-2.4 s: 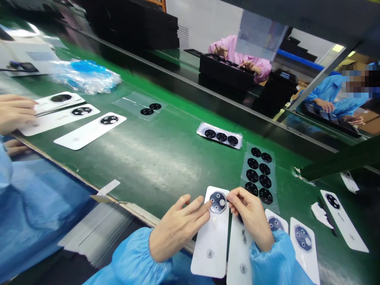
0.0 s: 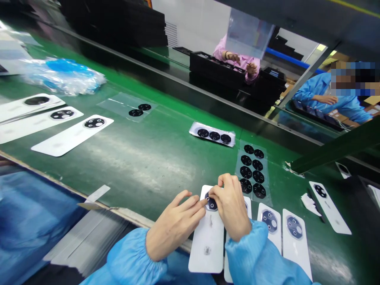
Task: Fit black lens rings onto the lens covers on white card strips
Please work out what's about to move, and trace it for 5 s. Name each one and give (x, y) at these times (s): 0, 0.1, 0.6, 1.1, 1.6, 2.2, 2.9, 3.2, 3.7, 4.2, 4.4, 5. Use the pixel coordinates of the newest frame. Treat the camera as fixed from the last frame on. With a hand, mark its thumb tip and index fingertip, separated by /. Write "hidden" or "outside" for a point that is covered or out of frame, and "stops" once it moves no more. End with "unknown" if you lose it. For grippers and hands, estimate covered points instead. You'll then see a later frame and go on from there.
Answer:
left hand: (201, 210)/(202, 215) (202, 211)/(201, 215) (203, 212)/(203, 216) (205, 212)/(203, 213) (207, 213)/(206, 213) (206, 214)/(204, 214) (220, 271)/(220, 242) (206, 275)/(219, 249) (201, 272)/(213, 246) (217, 202)/(216, 203) (217, 231)/(220, 228) (212, 237)/(212, 232)
right hand: (213, 192)/(209, 200) (213, 191)/(208, 198) (296, 178)/(291, 181) (287, 185)/(280, 181) (290, 181)/(291, 166) (307, 193)/(303, 177) outside outside/(245, 261) (242, 275)/(237, 254) (251, 215)/(246, 213) (223, 191)/(219, 192) (215, 187)/(213, 190)

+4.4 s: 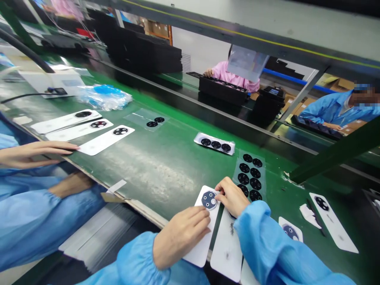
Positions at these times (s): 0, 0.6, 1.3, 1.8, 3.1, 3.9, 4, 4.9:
blue round protective film: (210, 199) (209, 201) (203, 205) (260, 211) (233, 211) (277, 217) (275, 217) hidden
left hand: (210, 225)/(213, 224) (205, 230)/(207, 228) (205, 230)/(208, 230) (215, 235)/(219, 229) (237, 252)/(241, 249) (266, 266)/(268, 259) (263, 266)/(266, 259) (260, 264)/(265, 256)
right hand: (220, 194)/(216, 194) (213, 190)/(211, 193) (209, 212)/(207, 216) (254, 192)/(249, 197) (238, 218)/(238, 224) (267, 216)/(268, 217) (267, 215)/(267, 217) (270, 217)/(269, 217)

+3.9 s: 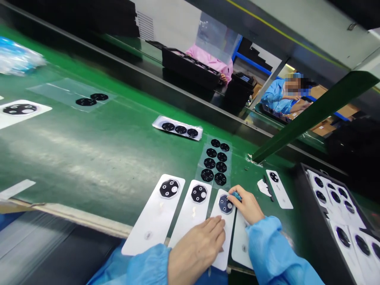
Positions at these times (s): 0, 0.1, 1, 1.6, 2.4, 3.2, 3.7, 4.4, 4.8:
left hand: (222, 240)/(225, 233) (221, 240)/(224, 234) (218, 239)/(224, 231) (219, 240)/(224, 232) (218, 238)/(223, 235) (245, 245)/(247, 237) (243, 241)/(246, 236) stops
right hand: (228, 196)/(229, 197) (229, 195)/(229, 197) (231, 197)/(231, 197) (229, 195)/(228, 197) (240, 226)/(239, 233) (250, 197)/(250, 200) (250, 200)/(248, 203) (249, 197)/(250, 200) (249, 197)/(249, 200)

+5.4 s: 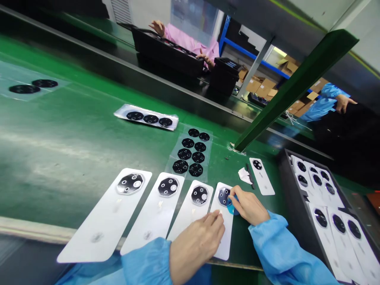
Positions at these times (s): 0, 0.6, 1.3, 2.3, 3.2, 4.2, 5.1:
blue round protective film: (225, 197) (225, 197) (225, 197) (225, 202) (224, 201) (224, 202) (246, 219)
left hand: (215, 232)/(220, 225) (214, 231)/(220, 226) (217, 234)/(221, 233) (226, 194)/(232, 199) (225, 194)/(224, 202) (226, 194)/(228, 200) (222, 205)/(226, 210)
right hand: (231, 197)/(231, 200) (227, 196)/(226, 199) (226, 188)/(225, 191) (238, 218)/(231, 216) (235, 229)/(228, 217) (234, 230)/(227, 217) (241, 206)/(241, 210)

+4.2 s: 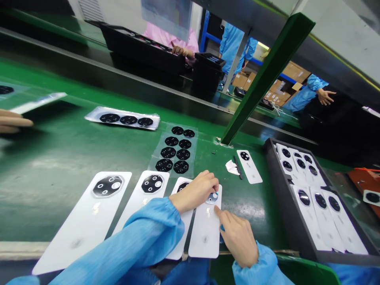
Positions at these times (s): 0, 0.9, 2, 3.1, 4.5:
blue round protective film: (212, 196) (233, 208) (221, 196) (222, 193) (237, 201)
left hand: (213, 187)/(215, 193) (208, 198)/(213, 202) (209, 196)/(213, 201) (207, 197)/(211, 200) (210, 196)/(214, 199)
right hand: (223, 221)/(215, 209) (227, 197)/(228, 201) (217, 191)/(215, 193) (215, 189)/(217, 190) (230, 190)/(228, 193)

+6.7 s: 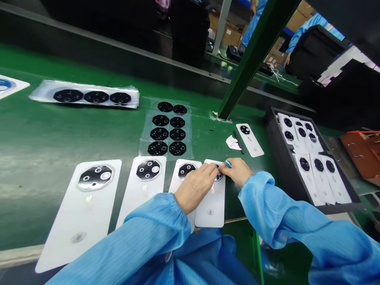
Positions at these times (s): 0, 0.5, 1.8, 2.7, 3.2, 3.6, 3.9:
right hand: (221, 168)/(222, 172) (221, 167)/(222, 172) (219, 167)/(222, 163) (220, 162)/(218, 164) (218, 164)/(221, 167) (219, 163)/(220, 165) (219, 163)/(218, 162)

